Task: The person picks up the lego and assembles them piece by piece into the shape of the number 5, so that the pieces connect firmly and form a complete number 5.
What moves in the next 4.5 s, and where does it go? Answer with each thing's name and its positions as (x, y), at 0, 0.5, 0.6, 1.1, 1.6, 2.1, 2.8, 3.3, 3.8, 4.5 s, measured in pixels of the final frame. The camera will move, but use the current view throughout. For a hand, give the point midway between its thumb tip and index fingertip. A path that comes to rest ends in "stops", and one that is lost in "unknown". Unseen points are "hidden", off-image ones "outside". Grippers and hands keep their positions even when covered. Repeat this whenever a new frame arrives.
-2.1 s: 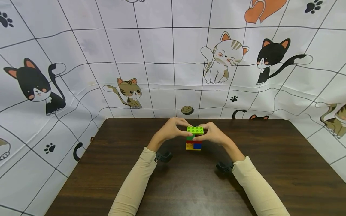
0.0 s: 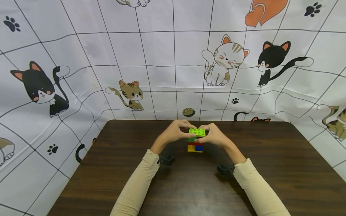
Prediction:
right hand: (192, 138) (193, 138) (193, 138) (193, 138) (194, 138) (194, 137) (198, 138) (201, 139) stops

